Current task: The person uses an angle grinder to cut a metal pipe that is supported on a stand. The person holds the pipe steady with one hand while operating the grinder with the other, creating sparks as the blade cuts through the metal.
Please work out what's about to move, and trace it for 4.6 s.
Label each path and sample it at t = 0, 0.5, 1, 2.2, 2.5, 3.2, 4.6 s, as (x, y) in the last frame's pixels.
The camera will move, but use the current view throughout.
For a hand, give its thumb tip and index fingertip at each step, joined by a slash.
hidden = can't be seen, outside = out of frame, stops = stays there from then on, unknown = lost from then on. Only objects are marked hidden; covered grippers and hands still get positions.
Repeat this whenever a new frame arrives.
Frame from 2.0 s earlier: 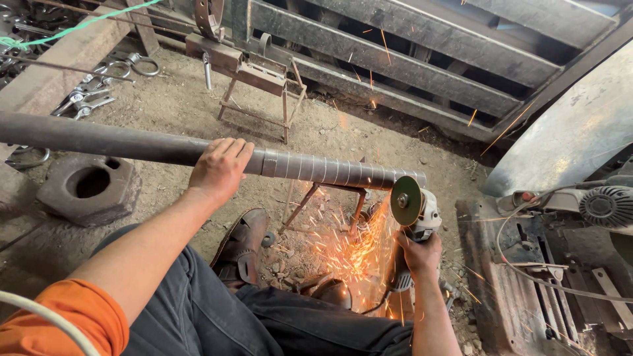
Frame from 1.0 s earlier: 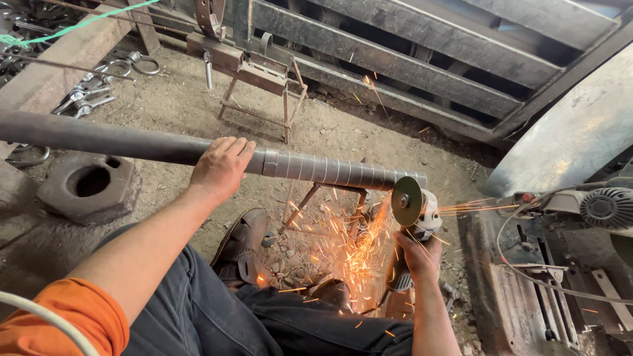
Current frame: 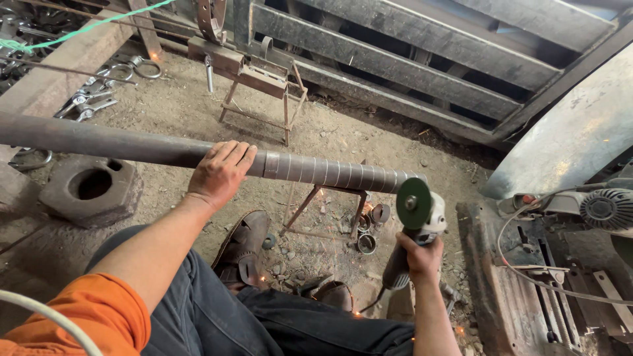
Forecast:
angle grinder with green disc: (420, 226) (422, 227) (422, 223) (409, 216) (405, 223) (409, 229) (409, 231)
long metal pipe with white marks: (213, 158) (207, 157) (201, 164) (215, 175) (223, 169) (227, 165) (228, 161)
left hand: (243, 176)/(253, 147) (224, 166)/(238, 144) (228, 178)/(237, 148) (247, 190)/(249, 170) (247, 189)/(252, 155) (240, 184)/(244, 146) (243, 183)/(247, 144)
right hand: (400, 234)/(411, 227) (402, 230)/(416, 226) (405, 223)/(421, 224) (393, 224)/(406, 215) (389, 233)/(403, 228) (393, 237)/(408, 234) (392, 241)/(408, 239)

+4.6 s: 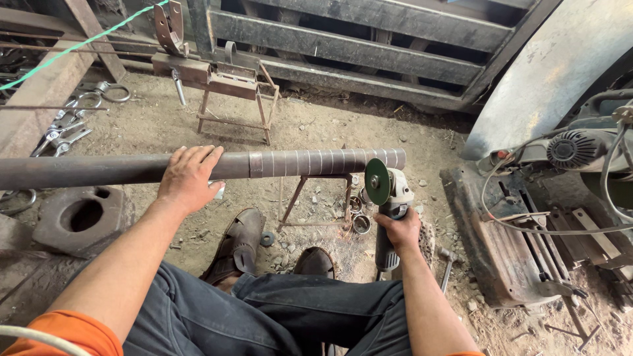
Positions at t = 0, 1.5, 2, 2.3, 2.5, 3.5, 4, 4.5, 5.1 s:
left hand: (222, 185)/(219, 147) (221, 185)/(218, 148) (221, 185)/(219, 148) (220, 186)/(219, 149) (219, 185)/(218, 149) (215, 185)/(217, 152) (216, 187)/(220, 150) (214, 187)/(217, 153) (210, 182)/(216, 153)

